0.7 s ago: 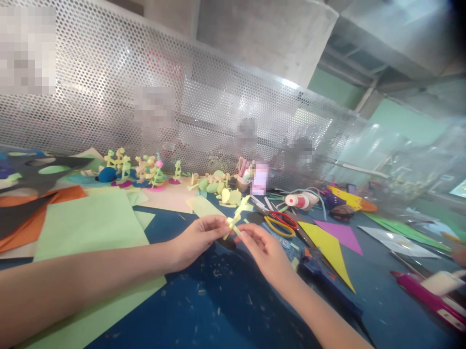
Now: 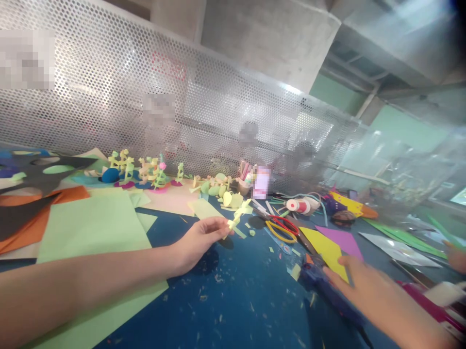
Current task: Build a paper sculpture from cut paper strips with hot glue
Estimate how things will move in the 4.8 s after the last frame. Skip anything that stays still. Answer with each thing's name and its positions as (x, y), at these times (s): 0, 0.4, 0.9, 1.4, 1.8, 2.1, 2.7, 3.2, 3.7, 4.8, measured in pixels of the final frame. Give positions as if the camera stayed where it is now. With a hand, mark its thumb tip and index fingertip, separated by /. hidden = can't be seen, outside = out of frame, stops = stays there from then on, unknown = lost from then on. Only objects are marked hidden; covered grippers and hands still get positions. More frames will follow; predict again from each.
dark blue hot glue gun: (320, 278) (315, 278) (297, 251) (276, 244) (277, 243) (276, 244) (276, 245) (275, 246) (274, 246) (319, 279)
right hand: (327, 267)/(334, 264) (329, 288)/(324, 279) (287, 268)/(277, 272) (267, 259)/(262, 269) (267, 259)/(263, 269) (266, 260)/(264, 274) (265, 260)/(266, 276) (266, 260)/(269, 280) (266, 261)/(267, 278) (252, 240)/(244, 231)

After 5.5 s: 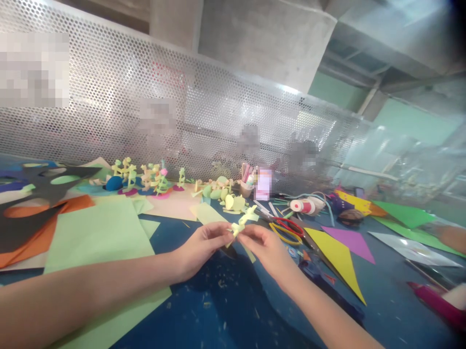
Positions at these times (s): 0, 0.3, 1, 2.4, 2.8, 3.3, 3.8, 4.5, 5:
light green paper spiral sculpture on a black base: (240, 225) (240, 225) (239, 222) (242, 230) (242, 228) (241, 229) (239, 229) (242, 232) (245, 235)
left hand: (234, 237)/(235, 231) (234, 238)/(235, 234) (235, 242)/(236, 233) (238, 243)/(238, 233) (240, 244)/(240, 228) (239, 244)/(238, 229) (236, 242)/(232, 233) (240, 248)/(239, 234) (241, 253)/(240, 241)
right hand: (241, 235)/(236, 235) (242, 236)/(238, 237) (248, 232)/(241, 234) (249, 237)/(244, 234) (259, 231)/(256, 218) (258, 233)/(255, 217) (252, 251)/(239, 246) (259, 234)/(262, 224) (252, 236)/(256, 227)

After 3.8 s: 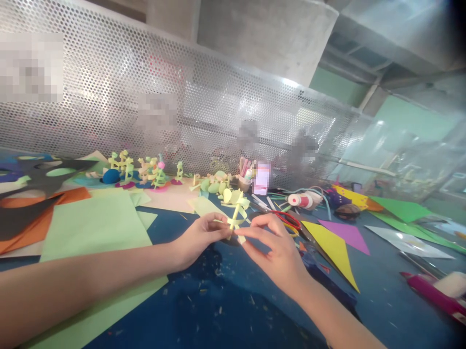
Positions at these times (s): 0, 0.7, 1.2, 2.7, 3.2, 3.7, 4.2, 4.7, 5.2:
light green paper spiral sculpture on a black base: (235, 218) (238, 221) (241, 225) (239, 222) (241, 223) (242, 227) (243, 228) (244, 232) (243, 232)
left hand: (232, 231)/(228, 223) (236, 236)/(235, 224) (237, 241)/(236, 231) (235, 238)/(234, 225) (236, 240)/(234, 226) (237, 245)/(236, 230) (238, 248)/(240, 233) (237, 238)/(238, 229) (231, 238)/(238, 236)
right hand: (247, 239)/(235, 234) (255, 223)/(257, 213) (248, 226)/(252, 217) (246, 230)/(244, 227) (248, 230)/(246, 228) (247, 228)/(248, 227) (245, 230)/(251, 233) (242, 235)/(241, 234) (239, 236)/(240, 234)

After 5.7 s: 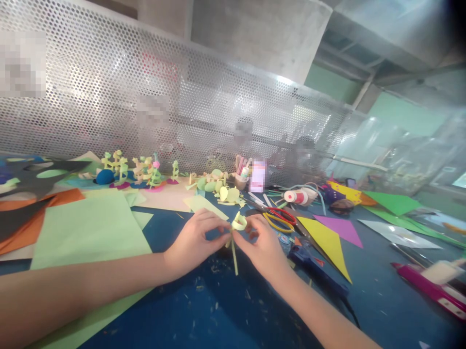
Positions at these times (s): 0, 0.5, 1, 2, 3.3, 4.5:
light green paper spiral sculpture on a black base: (237, 228) (235, 222) (234, 223) (233, 231) (236, 240) (233, 235)
dark blue hot glue gun: (310, 266) (310, 266) (310, 266) (310, 266) (307, 258) (299, 259)
left hand: (228, 235)/(232, 232) (227, 233)/(228, 221) (225, 233)/(225, 220) (226, 232)/(230, 228) (230, 247)/(239, 231) (235, 237)/(231, 228)
right hand: (236, 231)/(240, 232) (249, 221)/(247, 222) (238, 227)/(233, 224) (236, 236)/(234, 230) (307, 262)/(313, 251) (284, 279)/(276, 268)

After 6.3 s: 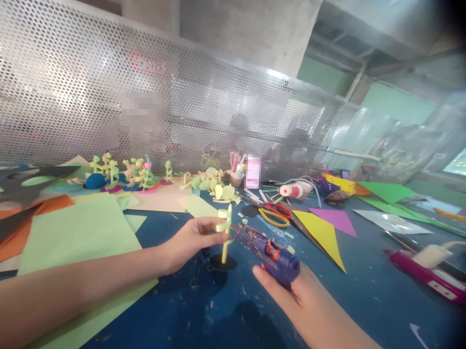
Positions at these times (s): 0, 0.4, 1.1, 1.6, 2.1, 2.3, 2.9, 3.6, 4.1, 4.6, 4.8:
light green paper spiral sculpture on a black base: (226, 235) (226, 234) (226, 234) (227, 233) (226, 232) (227, 233) (228, 233) (228, 231) (227, 230) (235, 233) (239, 232)
dark blue hot glue gun: (269, 255) (268, 256) (267, 256) (268, 256) (310, 245) (297, 251) (305, 261) stops
left hand: (228, 237)/(230, 225) (227, 237)/(229, 224) (227, 237)/(228, 224) (227, 237)/(228, 224) (228, 235)/(224, 223) (230, 236)/(224, 225) (229, 237)/(225, 226) (228, 236)/(230, 231) (227, 238)/(224, 227) (223, 248)/(231, 231) (228, 247)/(232, 234)
right hand: (258, 269)/(253, 251) (259, 269)/(253, 255) (258, 270)/(253, 255) (258, 273)/(253, 256) (303, 252)/(308, 245) (290, 250)/(290, 249) (234, 232)/(228, 235) (236, 226)/(229, 231) (232, 234)/(228, 226) (240, 224)/(235, 221) (246, 220)/(240, 219)

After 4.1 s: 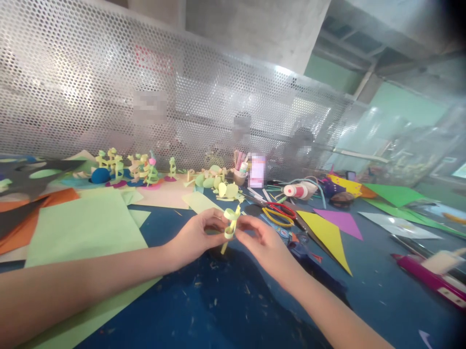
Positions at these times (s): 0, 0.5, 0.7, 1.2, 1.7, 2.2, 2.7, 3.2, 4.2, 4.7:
light green paper spiral sculpture on a black base: (232, 228) (240, 231) (244, 230) (241, 232) (240, 238) (237, 226) (237, 217) (241, 224) (245, 255) (236, 229)
left hand: (232, 236)/(228, 225) (227, 245)/(235, 229) (232, 245)/(237, 232) (224, 236)/(236, 236) (226, 240)/(236, 242) (232, 242)/(233, 240) (229, 230)/(230, 230) (225, 235)/(230, 232) (230, 248)/(223, 226) (230, 245)/(228, 225)
right hand: (237, 232)/(233, 223) (245, 222)/(240, 219) (251, 218)/(245, 217) (248, 224)/(249, 228) (247, 232)/(246, 228) (251, 228)/(250, 227) (246, 238)/(239, 226) (250, 250)/(234, 246) (229, 236)/(225, 236) (237, 233)/(229, 225)

